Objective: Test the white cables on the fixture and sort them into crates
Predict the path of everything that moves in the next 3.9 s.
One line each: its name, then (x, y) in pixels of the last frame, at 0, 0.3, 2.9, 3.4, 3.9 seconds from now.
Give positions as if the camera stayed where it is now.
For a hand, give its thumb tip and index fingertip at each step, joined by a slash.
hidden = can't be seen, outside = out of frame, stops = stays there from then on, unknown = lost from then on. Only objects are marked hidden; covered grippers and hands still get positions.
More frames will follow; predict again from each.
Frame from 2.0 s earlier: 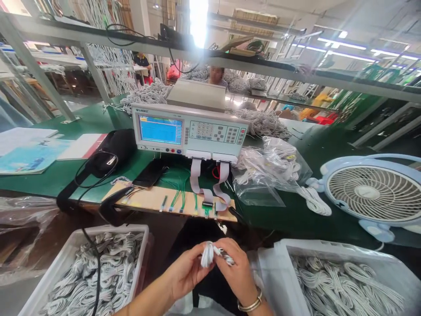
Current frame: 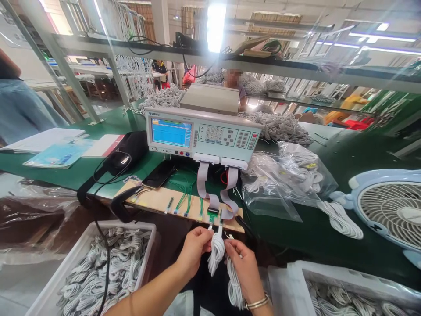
coiled white cable: (235, 285) (238, 289) hidden (192, 266) (206, 262)
left hand: (214, 230)/(209, 238) (213, 231)/(210, 239) (124, 275)/(128, 270) (196, 249)/(201, 255) (217, 268)/(214, 248)

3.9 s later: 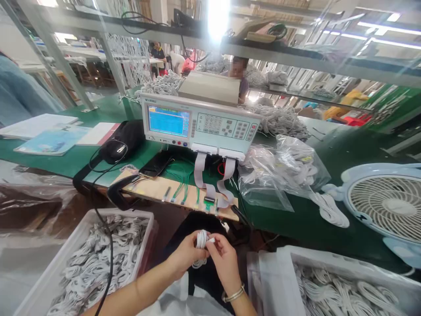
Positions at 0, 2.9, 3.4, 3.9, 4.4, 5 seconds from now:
coiled white cable: hidden hidden hidden outside (322, 309) (206, 240)
right hand: (211, 241)/(210, 234) (228, 271)/(234, 268) unknown

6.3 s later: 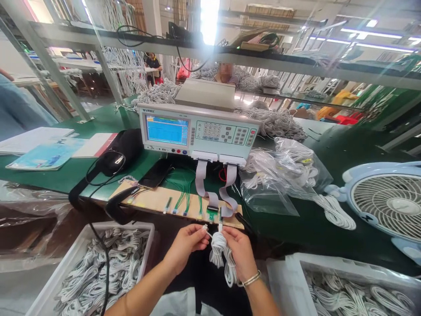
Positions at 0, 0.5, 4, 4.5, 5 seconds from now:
coiled white cable: (230, 269) (235, 278) hidden hidden (206, 283)

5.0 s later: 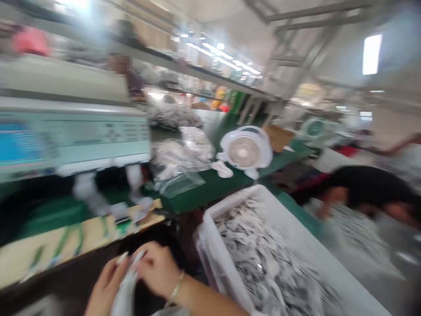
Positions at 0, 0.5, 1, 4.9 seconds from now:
coiled white cable: (127, 288) (146, 252) (144, 252) hidden
left hand: (141, 252)/(142, 249) (123, 239)/(124, 244) (121, 233)/(119, 243) unknown
right hand: (137, 265)/(137, 257) (136, 232)/(136, 232) (135, 230)/(135, 230) unknown

